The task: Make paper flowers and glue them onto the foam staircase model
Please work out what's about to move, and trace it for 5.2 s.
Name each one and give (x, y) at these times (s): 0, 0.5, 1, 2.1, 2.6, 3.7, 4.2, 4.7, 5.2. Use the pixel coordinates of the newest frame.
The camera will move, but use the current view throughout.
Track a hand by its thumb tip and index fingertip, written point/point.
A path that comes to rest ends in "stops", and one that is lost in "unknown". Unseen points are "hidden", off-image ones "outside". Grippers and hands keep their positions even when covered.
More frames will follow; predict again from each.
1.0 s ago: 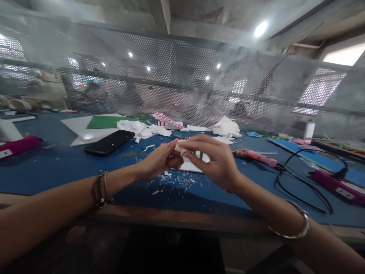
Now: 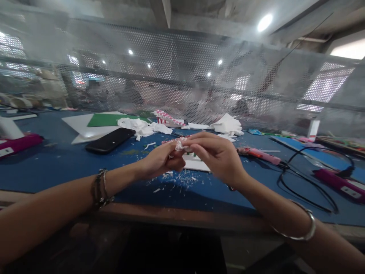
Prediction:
small white paper flower: (180, 145) (183, 151) (181, 154) (185, 147) (173, 132) (172, 132) (134, 106) (142, 111) (145, 114)
foam staircase model: (191, 161) (191, 161) (191, 161) (191, 161) (191, 161) (191, 161) (191, 161) (182, 151) (170, 143)
left hand: (184, 142)/(172, 156) (186, 144)/(180, 162) (183, 143)/(177, 162) (184, 137)/(175, 158) (175, 128)/(172, 143) (173, 136)/(171, 145) (136, 107)/(136, 114) (143, 112)/(142, 119) (147, 114)/(146, 123)
right hand: (189, 149)/(180, 149) (185, 151)/(182, 153) (185, 154)/(186, 160) (193, 150)/(191, 155) (194, 142)/(191, 139) (249, 144)/(262, 151) (205, 141)/(203, 139) (185, 142)/(182, 142) (172, 136)/(164, 126)

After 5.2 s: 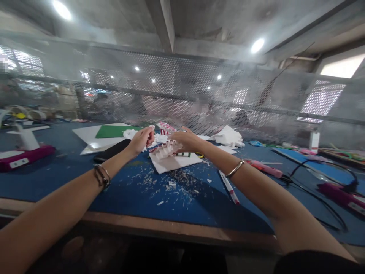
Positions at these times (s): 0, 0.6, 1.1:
small white paper flower: (152, 128) (166, 138) (173, 146)
left hand: (153, 128)/(152, 136) (168, 142)/(169, 147) (175, 149)/(176, 155)
right hand: (175, 148)/(168, 138) (192, 155)/(193, 154) unknown

